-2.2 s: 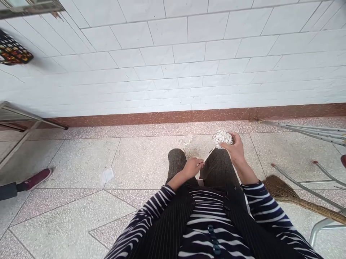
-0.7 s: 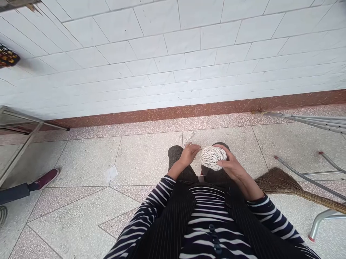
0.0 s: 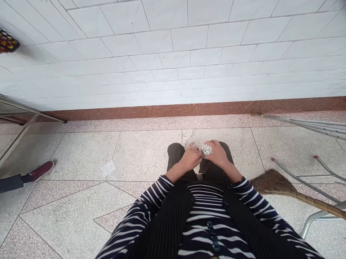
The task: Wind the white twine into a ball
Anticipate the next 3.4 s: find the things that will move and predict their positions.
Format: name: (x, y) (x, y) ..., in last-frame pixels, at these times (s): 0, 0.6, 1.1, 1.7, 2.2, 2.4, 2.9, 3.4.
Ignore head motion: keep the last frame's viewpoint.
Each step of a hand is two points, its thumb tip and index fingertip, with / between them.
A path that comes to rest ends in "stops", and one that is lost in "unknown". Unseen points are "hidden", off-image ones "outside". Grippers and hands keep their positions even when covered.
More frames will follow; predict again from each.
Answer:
ball of white twine: (207, 149) (211, 163) (226, 159) (270, 148) (311, 130) (313, 131) (240, 126) (224, 128)
left hand: (201, 157)/(200, 160) (197, 146)/(198, 148) (198, 139)/(200, 139) (195, 127)/(197, 127) (188, 128)/(187, 132) (183, 127)/(183, 131) (202, 128)/(204, 122) (213, 131)/(214, 134)
right hand: (207, 156)/(204, 144) (215, 167)/(206, 151) (238, 166)/(219, 142) (278, 150)/(255, 130) unknown

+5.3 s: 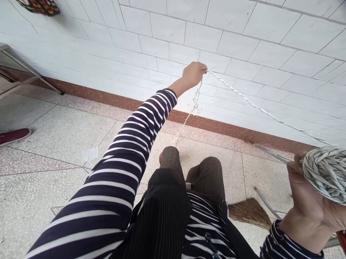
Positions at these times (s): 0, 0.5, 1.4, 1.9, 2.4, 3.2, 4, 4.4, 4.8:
ball of white twine: (327, 173) (335, 177) (312, 168) (280, 129) (211, 158) (219, 141) (221, 147) (230, 148) (233, 146)
left hand: (203, 71)/(205, 77) (230, 2)/(227, 17) (203, 80)/(204, 81) (184, 129)/(188, 130) (192, 119)/(197, 121) (205, 149)/(207, 152) (205, 156)/(204, 159) (200, 157)/(199, 159) (199, 160)/(200, 154)

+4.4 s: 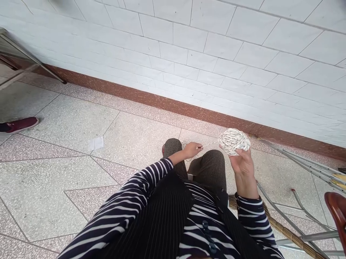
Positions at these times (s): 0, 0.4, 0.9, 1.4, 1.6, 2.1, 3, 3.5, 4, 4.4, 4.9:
ball of white twine: (235, 142) (238, 140) (249, 144) (271, 160) (294, 163) (302, 154) (230, 133) (244, 133) (265, 134) (293, 141) (300, 156)
left hand: (202, 149)/(201, 151) (201, 153)/(203, 146) (199, 142)/(198, 146) (182, 123)/(184, 127) (174, 119)/(176, 122) (172, 112)/(174, 113) (220, 143)/(217, 148) (205, 148)/(202, 152) (197, 135)/(193, 138) (193, 119)/(190, 124) (189, 109)/(191, 109)
right hand: (234, 148)/(241, 134) (244, 149)/(245, 135) (253, 152)/(255, 140) (278, 165)/(277, 157) (301, 169)/(300, 161) (308, 158)/(311, 151) (232, 135)/(235, 131) (247, 135)/(250, 131) (271, 137)/(274, 130) (308, 151)/(304, 134) (316, 168)/(312, 150)

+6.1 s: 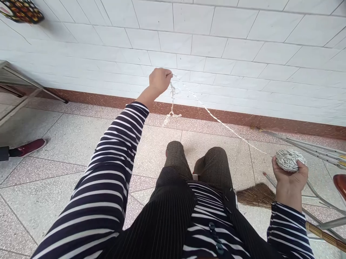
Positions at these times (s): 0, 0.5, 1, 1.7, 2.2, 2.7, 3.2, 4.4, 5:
ball of white twine: (290, 160) (282, 159) (273, 157) (270, 152) (238, 140) (224, 140) (224, 145) (230, 147) (225, 159)
right hand: (298, 162)/(296, 156) (287, 160)/(287, 155) (275, 158)/(276, 154) (276, 154)/(276, 149) (242, 141)/(244, 135) (226, 142)/(229, 132) (227, 148)/(228, 138) (237, 153)/(234, 141) (228, 166)/(228, 151)

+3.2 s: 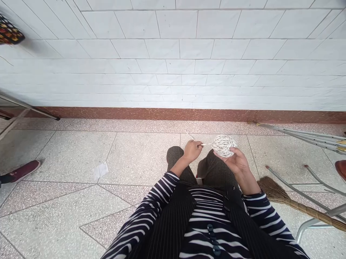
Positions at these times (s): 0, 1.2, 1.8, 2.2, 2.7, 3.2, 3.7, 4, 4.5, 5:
ball of white twine: (224, 145) (231, 147) (227, 160) (225, 158) (223, 153) (223, 152) (226, 158) (242, 148) (220, 149) (268, 147)
left hand: (199, 146)/(203, 147) (219, 150)/(221, 144) (215, 163)/(218, 166) (210, 160)/(213, 159) (203, 164)/(208, 166) (194, 155)/(199, 155) (194, 150)/(198, 152) (194, 156)/(198, 159) (215, 151)/(215, 152) (188, 132)/(189, 136)
right hand: (228, 149)/(227, 138) (239, 153)/(234, 141) (231, 167)/(229, 151) (229, 165)/(227, 151) (225, 160)/(226, 146) (227, 159)/(226, 144) (232, 164)/(229, 150) (246, 155)/(243, 138) (225, 156)/(223, 141) (276, 156)/(273, 135)

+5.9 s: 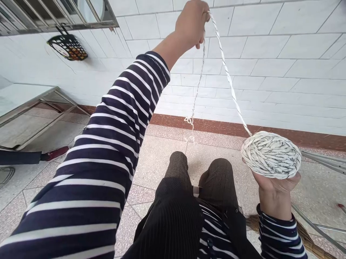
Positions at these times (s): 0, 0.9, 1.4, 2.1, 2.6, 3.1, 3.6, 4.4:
ball of white twine: (271, 155) (257, 150) (252, 151) (253, 153) (242, 148) (218, 151) (224, 152) (206, 168)
left hand: (202, 22)/(207, 27) (197, 29)/(203, 34) (195, 34)/(201, 38) (189, 87)/(192, 89) (196, 144)/(197, 145) (213, 154)/(215, 154) (204, 159)/(206, 164) (202, 156)/(203, 159)
right hand: (283, 161)/(278, 138) (267, 158)/(261, 139) (261, 160)/(255, 139) (262, 160)/(259, 143) (245, 155)/(244, 141) (222, 153)/(221, 144) (226, 154)/(225, 147) (209, 173)/(207, 160)

